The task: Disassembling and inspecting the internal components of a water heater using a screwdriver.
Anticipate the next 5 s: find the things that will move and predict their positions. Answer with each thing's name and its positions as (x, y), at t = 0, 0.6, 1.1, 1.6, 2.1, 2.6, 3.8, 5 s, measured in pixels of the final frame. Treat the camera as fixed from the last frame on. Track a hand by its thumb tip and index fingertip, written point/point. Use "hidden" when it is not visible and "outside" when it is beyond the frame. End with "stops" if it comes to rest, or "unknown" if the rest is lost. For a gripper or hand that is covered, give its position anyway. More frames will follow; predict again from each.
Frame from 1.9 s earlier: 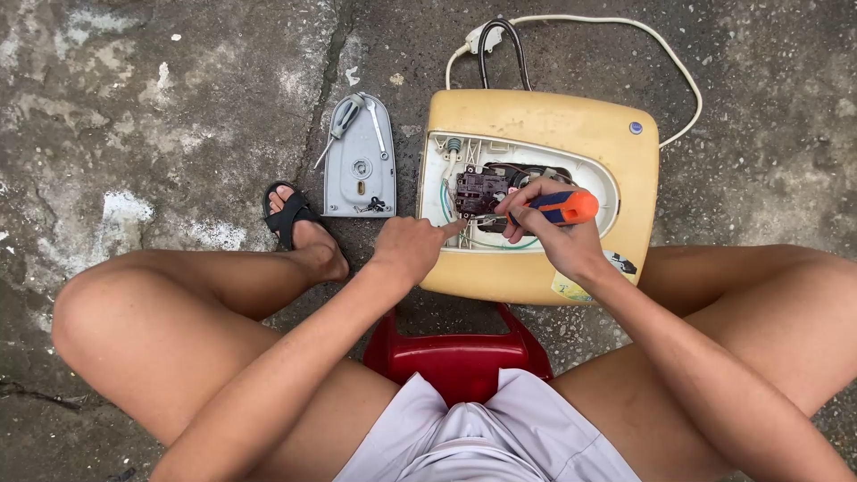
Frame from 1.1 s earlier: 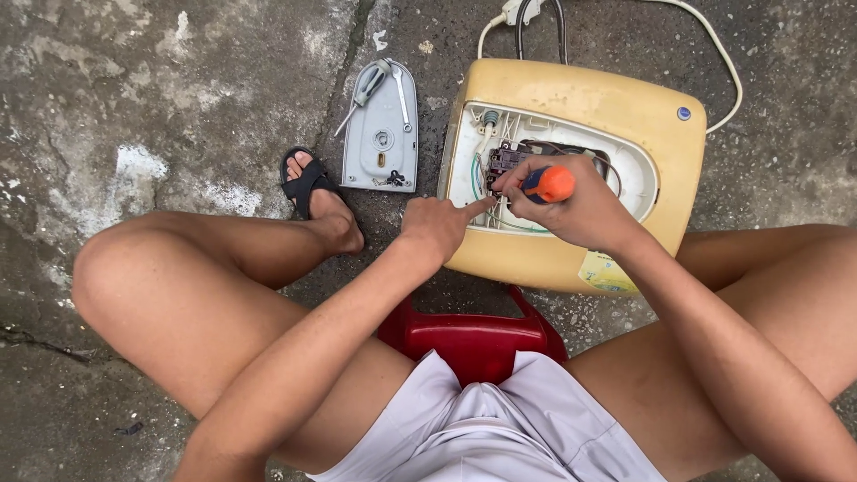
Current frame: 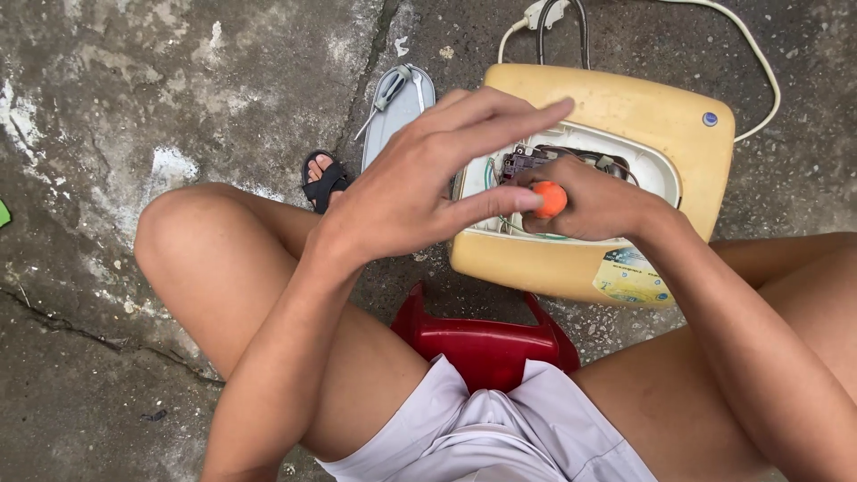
orange and blue screwdriver: (545, 198) (550, 187) (554, 193) (559, 200) (556, 204) (553, 205) (559, 181) (562, 174)
left hand: (540, 202)/(568, 106) (552, 209)/(546, 192) (561, 221)/(552, 206) (557, 220)/(567, 193) (528, 206)/(562, 190) (552, 211)/(550, 195) (532, 195)/(534, 99) (470, 176)/(463, 127)
right hand: (533, 222)/(532, 219) (526, 200)/(553, 191) (533, 207)/(546, 202) (543, 202)/(563, 211) (540, 206)/(538, 206) (547, 204)/(546, 202) (530, 157)/(530, 177) (508, 167)/(532, 180)

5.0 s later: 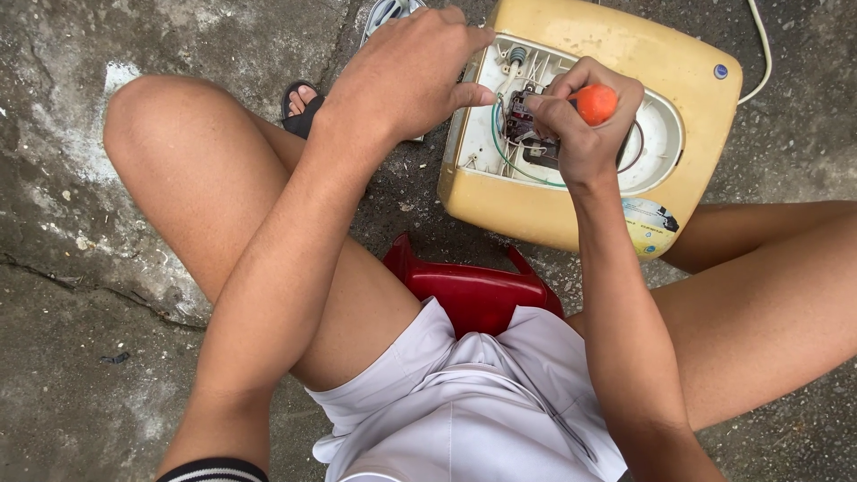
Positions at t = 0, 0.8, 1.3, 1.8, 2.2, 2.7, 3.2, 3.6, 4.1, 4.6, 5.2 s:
orange and blue screwdriver: (587, 107) (568, 113) (546, 105) (562, 101) (565, 114) (552, 115) (562, 106) (559, 104) (559, 107) (554, 114) (558, 114)
left hand: (488, 104)/(485, 48) (518, 117)/(526, 50) (522, 133)/(539, 118) (529, 126)/(525, 126) (545, 148)/(537, 140) (535, 154)/(527, 136) (540, 150)/(540, 138) (532, 152)/(536, 132) (537, 153)/(524, 137) stops
right hand: (531, 96)/(554, 113) (536, 97)/(571, 124) (529, 96)/(564, 106) (554, 111)/(604, 128) (544, 116)/(596, 128) (538, 120)/(577, 125) (547, 103)/(589, 120) (546, 111)/(588, 117) (541, 113)/(586, 121) (539, 126)/(583, 134) (538, 125)/(588, 121)

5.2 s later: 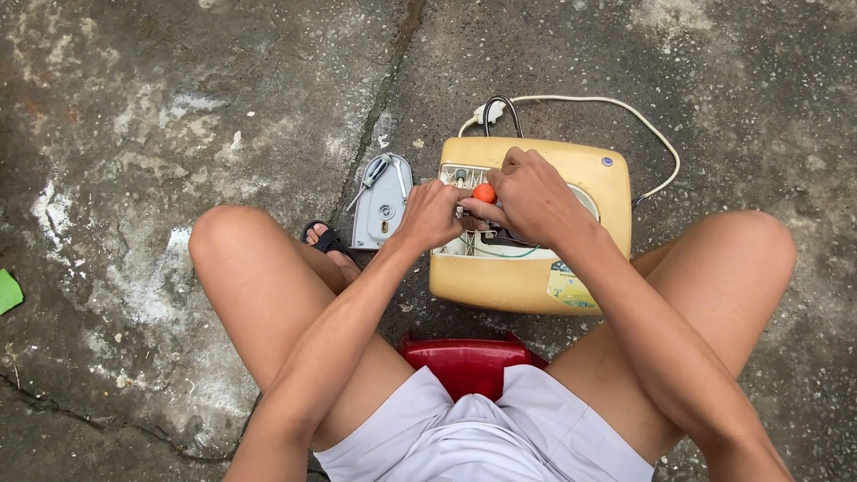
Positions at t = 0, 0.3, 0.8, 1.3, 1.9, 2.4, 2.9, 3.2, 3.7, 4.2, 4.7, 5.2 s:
left hand: (479, 226)/(467, 218) (483, 222)/(465, 213) (491, 226)/(477, 210) (480, 226)/(477, 209) (475, 229)/(475, 207) (479, 226)/(483, 205) (481, 227)/(483, 205) (477, 224)/(481, 203) (486, 226)/(484, 204) (487, 227)/(475, 214) (478, 227)/(484, 204) (479, 228)/(480, 212)
right hand: (466, 203)/(502, 197) (466, 199)/(494, 185) (479, 188)/(504, 179) (476, 202)/(481, 183) (466, 203)/(477, 185) (486, 211)/(469, 182) (478, 198)/(487, 181) (488, 200)/(468, 181) (524, 158)/(522, 112) (502, 167)/(490, 126) (482, 193)/(483, 167) (492, 196)/(468, 143)

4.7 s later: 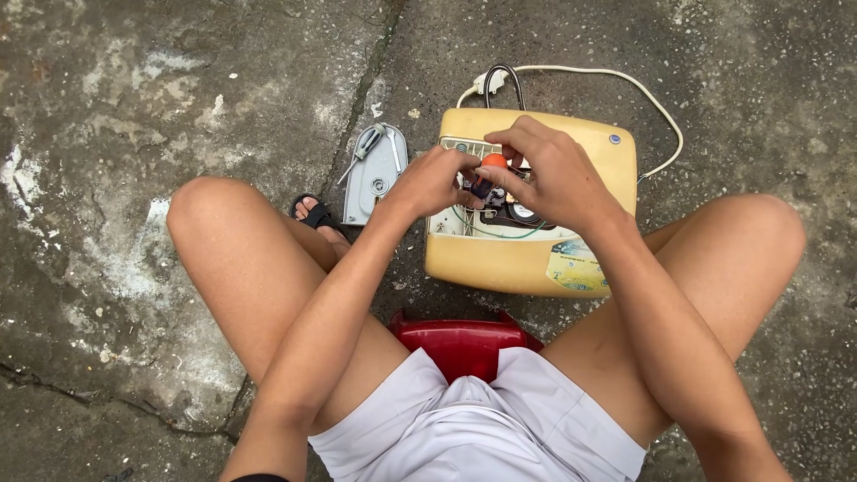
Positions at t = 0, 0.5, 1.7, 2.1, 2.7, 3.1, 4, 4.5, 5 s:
right hand: (488, 170)/(490, 142) (500, 174)/(476, 115) (477, 167)/(482, 151) (472, 179)/(480, 133) (511, 169)/(481, 128) (483, 172)/(505, 159) (508, 178)/(488, 120) (495, 176)/(494, 154) (474, 189)/(492, 150)

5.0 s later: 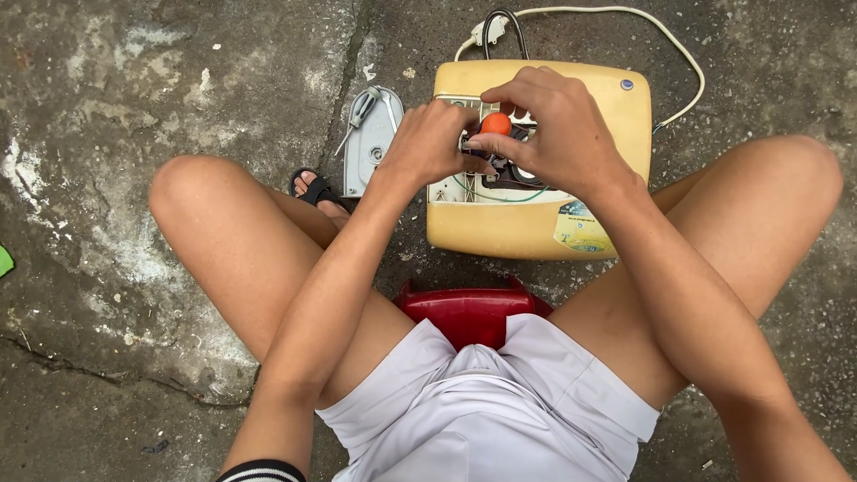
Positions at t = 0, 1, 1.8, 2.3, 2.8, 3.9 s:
left hand: (492, 175)/(468, 138) (480, 174)/(471, 136) (483, 170)/(497, 113) (493, 172)/(483, 133) stops
right hand: (468, 150)/(486, 105) (490, 132)/(480, 96) (501, 132)/(506, 98) (491, 135)/(501, 101) (473, 145)/(503, 73) (497, 87)/(521, 68)

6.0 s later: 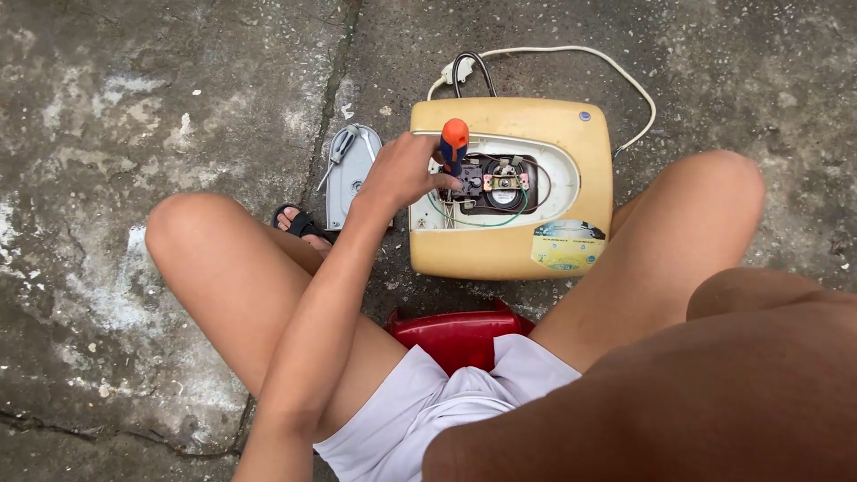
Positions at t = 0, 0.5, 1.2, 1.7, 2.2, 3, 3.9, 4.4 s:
orange and blue screwdriver: (454, 146) (451, 167) (457, 165) (469, 166) (463, 167) (466, 174) (459, 166) (462, 166)
left hand: (458, 188)/(447, 163) (458, 201)/(446, 169) (462, 208)/(453, 179) (463, 207)/(461, 182) (454, 203)/(451, 176) (462, 203)/(459, 179) (453, 204)/(446, 184) (459, 203)/(457, 182)

